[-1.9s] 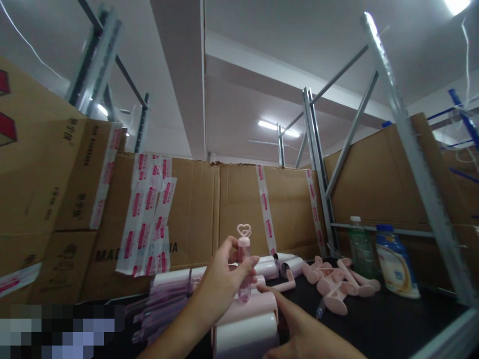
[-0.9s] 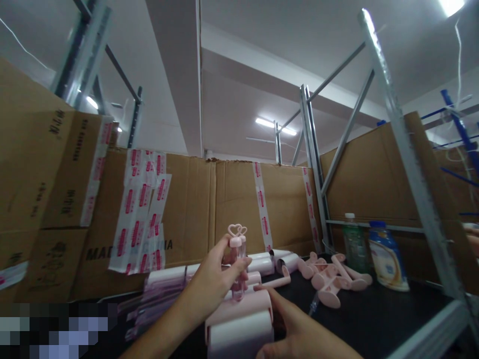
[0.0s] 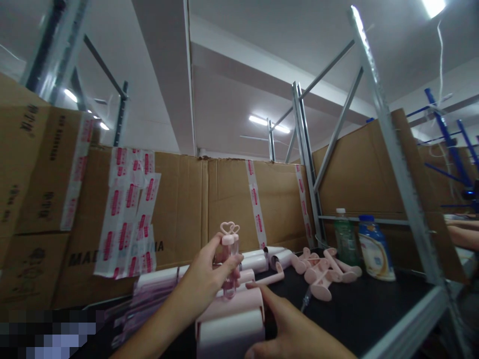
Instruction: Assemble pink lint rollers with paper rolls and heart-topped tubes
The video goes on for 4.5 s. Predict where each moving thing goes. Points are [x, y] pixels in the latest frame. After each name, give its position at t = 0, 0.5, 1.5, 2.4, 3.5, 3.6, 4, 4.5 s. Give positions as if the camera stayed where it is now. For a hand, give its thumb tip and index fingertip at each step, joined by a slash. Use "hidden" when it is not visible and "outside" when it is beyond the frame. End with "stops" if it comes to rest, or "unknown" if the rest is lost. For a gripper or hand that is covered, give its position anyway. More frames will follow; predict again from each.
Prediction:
assembled pink lint roller with heart-topped handle: [230, 306] [237, 313] [225, 298] [213, 301] stops
white paper roll: [281, 259] [281, 259] [281, 259] [276, 257] [272, 236] [275, 234] [246, 340] [226, 323]
translucent purple roller cover: [282, 259] [282, 259] [282, 259] [278, 258] [274, 238] [276, 236] [252, 340] [228, 325]
left hand: [244, 255]/[235, 252] [248, 271]/[240, 261] [181, 281]/[185, 283] [177, 314]/[189, 304] [202, 283]/[198, 296] [200, 282]/[197, 295] [197, 279]/[196, 292] [195, 281]/[194, 292]
right hand: outside/[236, 296] outside/[244, 295] [256, 311]/[249, 289] [276, 257]/[274, 252] [275, 241]/[272, 232] [280, 243]/[274, 230] [276, 352]/[248, 321] [242, 330]/[225, 312]

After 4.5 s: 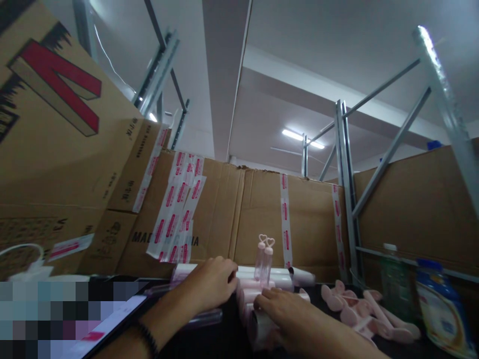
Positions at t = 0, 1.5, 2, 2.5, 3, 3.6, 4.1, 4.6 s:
white paper roll: [263, 329] [285, 335] [260, 325] [292, 331] [307, 335] [304, 334] [279, 342] [273, 342]
translucent purple roller cover: [266, 332] [284, 335] [256, 328] [244, 329] [249, 309] [240, 332] [236, 348] [236, 348]
right hand: [277, 343]/[259, 318] [270, 308]/[267, 308] [282, 328]/[284, 332] [309, 323]/[307, 331] [312, 315]/[310, 317] [304, 322]/[309, 294] [280, 341]/[285, 292] outside/[276, 344]

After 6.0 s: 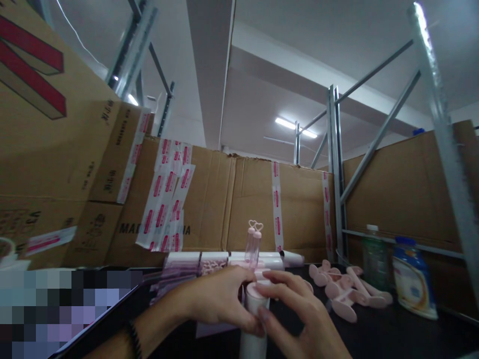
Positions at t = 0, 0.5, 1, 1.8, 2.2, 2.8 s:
white paper roll: [254, 325] [254, 318] [253, 320] [268, 272] [274, 277] [281, 276]
left hand: [264, 343]/[267, 315] [264, 342]/[267, 306] [256, 326]/[265, 303] [270, 257]/[259, 258] [273, 259]/[264, 263] [277, 260]/[270, 260]
right hand: [262, 315]/[253, 294] [277, 303]/[266, 280] unknown

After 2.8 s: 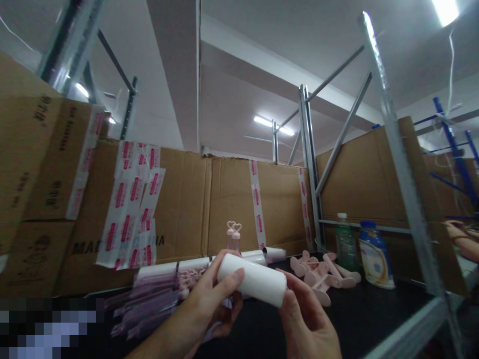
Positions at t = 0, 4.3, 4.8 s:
white paper roll: [253, 280] [252, 291] [253, 297]
left hand: [246, 266]/[243, 265] [252, 290]/[241, 283] [265, 309]/[265, 284]

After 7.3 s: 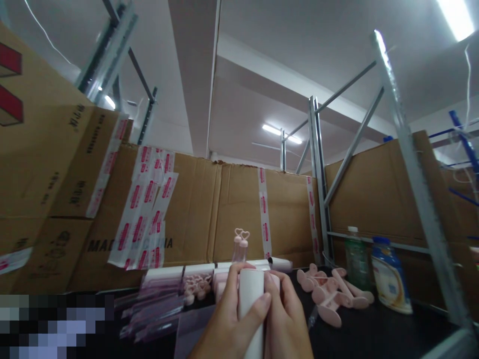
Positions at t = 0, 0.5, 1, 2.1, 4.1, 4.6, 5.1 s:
white paper roll: [251, 311] [259, 317] [259, 321] [256, 311] [168, 247] [166, 244] [161, 240]
pink roller frame: [271, 299] [275, 318] [276, 323] [272, 315] [185, 241] [182, 235] [181, 231]
left hand: [267, 292]/[255, 273] [276, 305]/[268, 278] [279, 316]/[274, 288] [276, 308]/[273, 275] [180, 224]/[182, 224] [179, 218]/[179, 217] [177, 212]/[182, 211]
right hand: [269, 274]/[261, 278] [284, 274]/[281, 280] [287, 278]/[286, 286] [276, 266]/[269, 273] unknown

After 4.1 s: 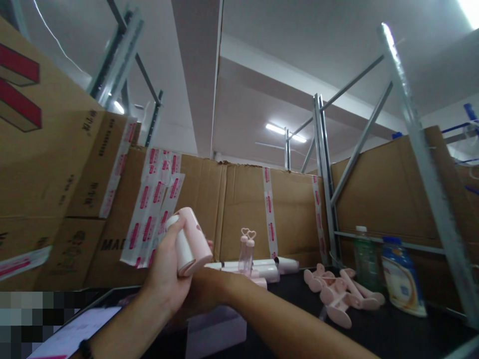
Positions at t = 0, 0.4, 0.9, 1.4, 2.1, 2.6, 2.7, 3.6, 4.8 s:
white paper roll: [180, 245] [177, 241] [174, 238] [220, 278] [235, 300] [243, 302] [245, 302] [240, 303] [161, 286]
pink roller frame: [195, 239] [194, 233] [193, 229] [238, 280] [253, 301] [260, 305] [262, 306] [257, 306] [172, 282]
clear purple handle tube: hidden hidden hidden [295, 276] [284, 309] [296, 315] [298, 317] [291, 315] [180, 228]
left hand: [190, 222]/[192, 223] [189, 217]/[190, 216] [187, 210]/[192, 210] [240, 246]/[235, 248] [257, 266]/[250, 270] [269, 272]/[253, 270] [272, 272]/[256, 271] [265, 272]/[257, 274] [195, 216]/[189, 231]

